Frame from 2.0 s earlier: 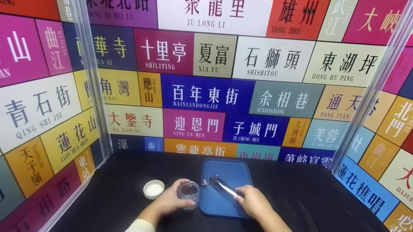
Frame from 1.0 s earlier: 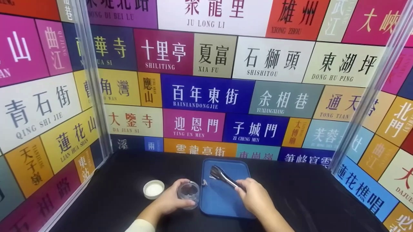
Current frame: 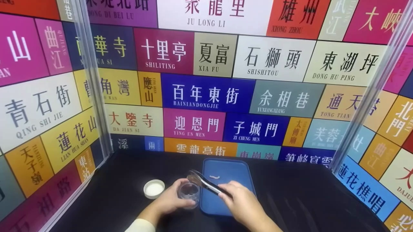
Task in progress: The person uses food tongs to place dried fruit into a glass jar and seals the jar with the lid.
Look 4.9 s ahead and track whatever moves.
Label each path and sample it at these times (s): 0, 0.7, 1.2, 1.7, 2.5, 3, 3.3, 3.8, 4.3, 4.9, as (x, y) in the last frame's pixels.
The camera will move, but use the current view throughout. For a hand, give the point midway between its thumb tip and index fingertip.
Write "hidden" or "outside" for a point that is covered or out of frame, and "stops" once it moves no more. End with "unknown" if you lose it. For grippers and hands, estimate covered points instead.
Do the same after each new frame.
metal food tongs: (208, 184) (211, 182) (222, 177) (227, 177) (227, 176) (226, 178) (226, 180) (225, 182) (225, 179) (214, 177)
dried fruit piece: (215, 177) (215, 177) hidden hidden hidden hidden hidden hidden hidden (198, 172)
right hand: (222, 187) (224, 184) (232, 181) (237, 178) (237, 177) (237, 179) (237, 181) (236, 184) (235, 182) (226, 179)

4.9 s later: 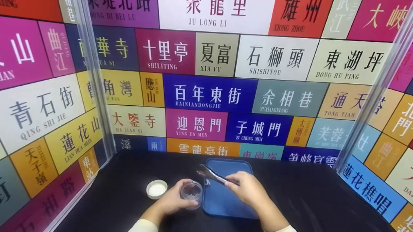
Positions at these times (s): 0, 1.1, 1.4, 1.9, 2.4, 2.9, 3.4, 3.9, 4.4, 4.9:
metal food tongs: (217, 177) (212, 183) (212, 182) (219, 178) (222, 179) (224, 183) (224, 183) (226, 183) (227, 182) (228, 176)
dried fruit piece: (208, 183) (208, 183) (208, 183) (208, 183) (208, 183) (209, 181) (209, 179) (210, 177) (210, 175) (210, 168)
right hand: (229, 179) (223, 184) (223, 182) (229, 179) (233, 181) (236, 183) (237, 185) (239, 184) (239, 183) (239, 178)

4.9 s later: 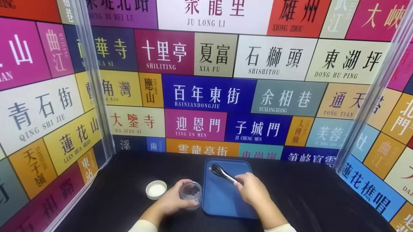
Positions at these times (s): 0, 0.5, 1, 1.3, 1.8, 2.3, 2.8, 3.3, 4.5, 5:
metal food tongs: (227, 176) (224, 174) (216, 177) (212, 182) (211, 183) (212, 179) (227, 168) (245, 165) (282, 178) (283, 180)
dried fruit piece: (210, 168) (206, 165) (194, 170) (189, 176) hidden hidden hidden hidden hidden hidden
right hand: (239, 178) (236, 176) (228, 180) (225, 183) (224, 185) (225, 180) (237, 169) (256, 167) (291, 177) (294, 182)

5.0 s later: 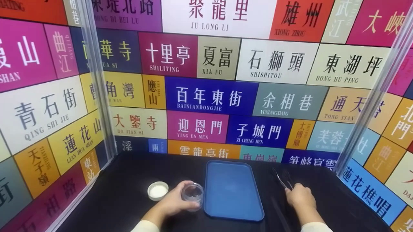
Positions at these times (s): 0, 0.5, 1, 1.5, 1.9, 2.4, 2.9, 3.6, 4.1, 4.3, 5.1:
metal food tongs: (285, 182) (284, 183) (280, 179) (289, 192) stops
left hand: (200, 191) (200, 191) (200, 191) (200, 191) (199, 191) (199, 191) (199, 191) (196, 183) (178, 172) (172, 173) (166, 184)
right hand: (295, 185) (294, 188) (286, 175) (247, 166) (221, 171) (199, 183) (199, 190) (196, 193) stops

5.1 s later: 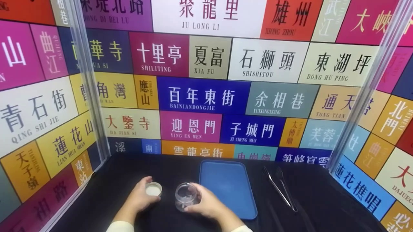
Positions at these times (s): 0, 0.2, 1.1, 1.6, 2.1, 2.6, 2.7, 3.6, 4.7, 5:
small glass jar: (187, 197) (187, 196) (192, 185) (193, 185) (193, 185) stops
white jar lid: (153, 189) (154, 188) (168, 181) (170, 175) (181, 178) (184, 181) stops
left hand: (159, 185) (161, 183) (175, 174) (176, 171) (187, 171) (191, 174) (191, 175) (192, 175) (191, 173) (193, 176)
right hand: (191, 194) (191, 194) (196, 182) (197, 181) (194, 182) stops

